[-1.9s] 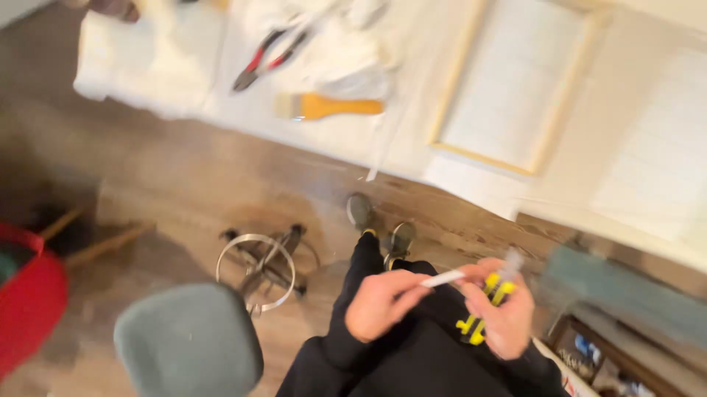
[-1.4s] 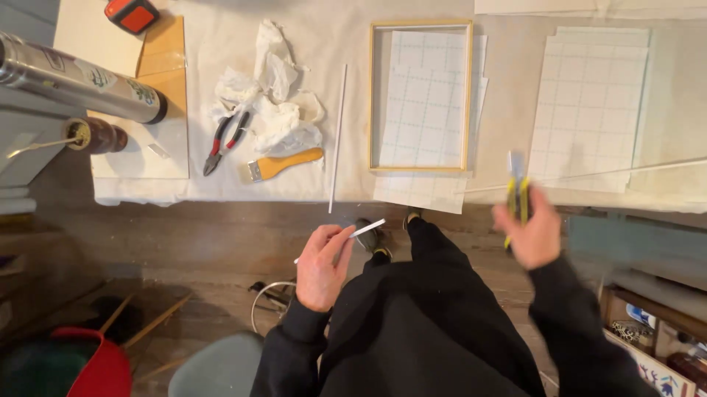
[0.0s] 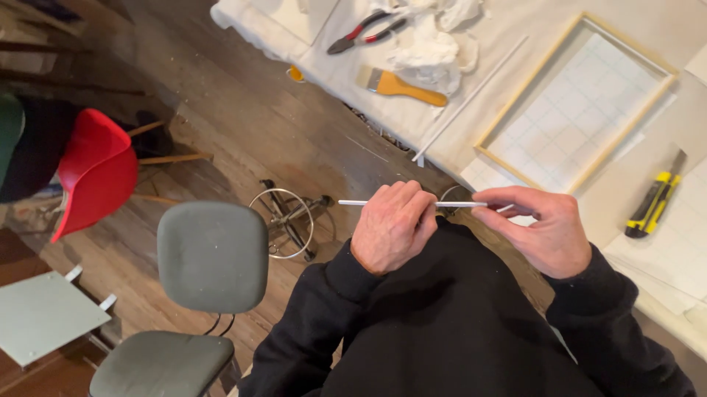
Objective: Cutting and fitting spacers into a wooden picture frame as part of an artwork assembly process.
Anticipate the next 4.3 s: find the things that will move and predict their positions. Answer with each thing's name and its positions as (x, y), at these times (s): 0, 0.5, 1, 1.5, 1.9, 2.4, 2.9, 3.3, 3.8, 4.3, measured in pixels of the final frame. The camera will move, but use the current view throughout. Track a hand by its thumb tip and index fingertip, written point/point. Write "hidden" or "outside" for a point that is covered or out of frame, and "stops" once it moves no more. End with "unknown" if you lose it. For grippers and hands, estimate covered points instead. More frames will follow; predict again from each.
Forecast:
short white spacer strip: (413, 203) (406, 205) (400, 197) (370, 201) (360, 200) (387, 205) (377, 209) (372, 206) (393, 217) (375, 208)
left hand: (432, 211)/(430, 205) (426, 215)/(427, 200) (327, 195)/(336, 179) (414, 245)/(402, 239) (408, 219)/(407, 205) (363, 210)/(364, 201) (370, 228)/(369, 198) (431, 230)/(417, 219) (304, 211)/(298, 207) (427, 233)/(417, 217)
right hand: (479, 214)/(479, 193) (472, 213)/(470, 199) (475, 211)/(477, 201) (434, 210)/(437, 199) (430, 211)/(432, 201) (453, 212)/(462, 207) (446, 215)/(454, 208) (452, 219)/(453, 212) (461, 220)/(465, 215) (448, 220)/(454, 209)

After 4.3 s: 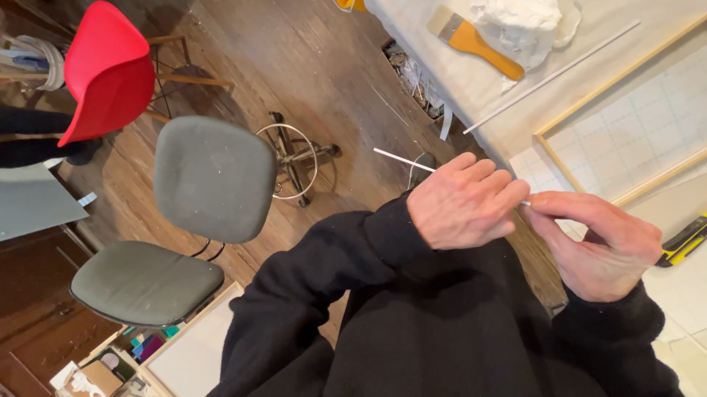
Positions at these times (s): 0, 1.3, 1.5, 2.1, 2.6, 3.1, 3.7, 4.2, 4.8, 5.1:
short white spacer strip: (447, 176) (467, 177) (480, 185) (468, 182) (461, 170) (486, 186) (487, 181) (467, 190) (465, 173) (435, 142)
left hand: (504, 219)/(501, 198) (532, 216)/(532, 203) (488, 206)/(490, 184) (475, 207)/(498, 167) (530, 217)/(516, 206) (384, 142)/(380, 137) (408, 193)/(405, 179) (474, 204)/(489, 197) (485, 198)/(500, 184) (399, 167)/(401, 159)
right hand: (532, 209)/(547, 199) (556, 212)/(569, 208) (561, 215)/(574, 211) (552, 213)/(563, 209) (544, 217)/(553, 208) (565, 221)/(577, 218) (567, 219)/(580, 219) (545, 238)/(567, 230) (529, 230)/(546, 224) (493, 247)/(488, 233)

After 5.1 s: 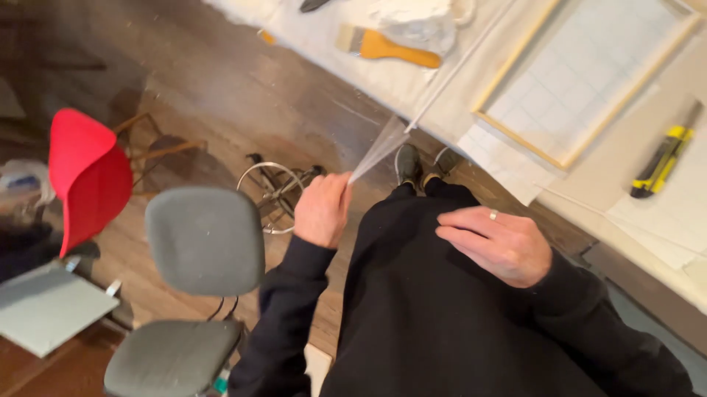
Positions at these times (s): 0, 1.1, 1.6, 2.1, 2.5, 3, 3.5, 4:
short white spacer strip: (378, 151) (489, 214) (540, 148) (531, 147) stops
left hand: (351, 186)/(352, 177) (377, 199)/(386, 192) (403, 193)/(417, 184) (438, 174)/(450, 163) (477, 165)/(487, 152) (541, 164)/(552, 162) (542, 166)/(554, 163) (536, 168)/(546, 164)
right hand: (454, 241)/(443, 230) (553, 243)/(549, 226) (595, 188)/(597, 177) (582, 180)/(584, 168) (577, 179)/(579, 170) (575, 181)/(578, 171) (570, 189)/(579, 176) (570, 190)/(577, 179)

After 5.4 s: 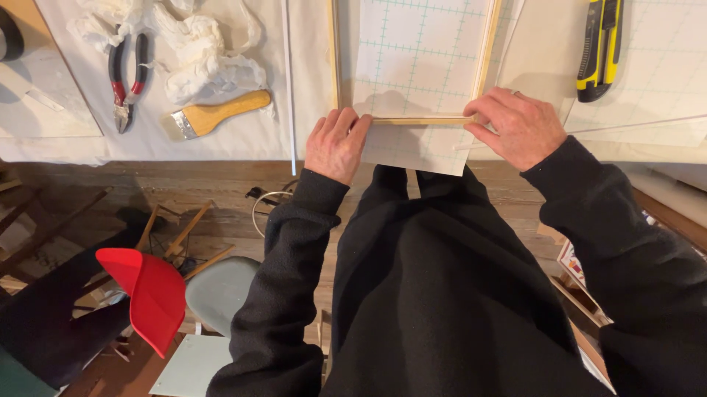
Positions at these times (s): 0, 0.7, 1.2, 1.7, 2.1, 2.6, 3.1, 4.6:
short white spacer strip: (407, 118) (394, 120) (389, 125) (377, 126) (382, 124) (397, 121) (405, 119) (405, 119)
left hand: (358, 133)/(366, 118) (354, 129)/(354, 123) (352, 131)/(352, 122) (350, 129)/(351, 120) (351, 128)/(351, 118) (349, 125)/(349, 116) (355, 128)/(345, 104) (356, 171)/(345, 154)
right hand: (468, 126)/(475, 118) (467, 130)/(471, 122) (455, 131)/(457, 125) (432, 131)/(430, 123) (443, 132)/(439, 121) (470, 128)/(469, 117) (477, 124)/(483, 99) unknown

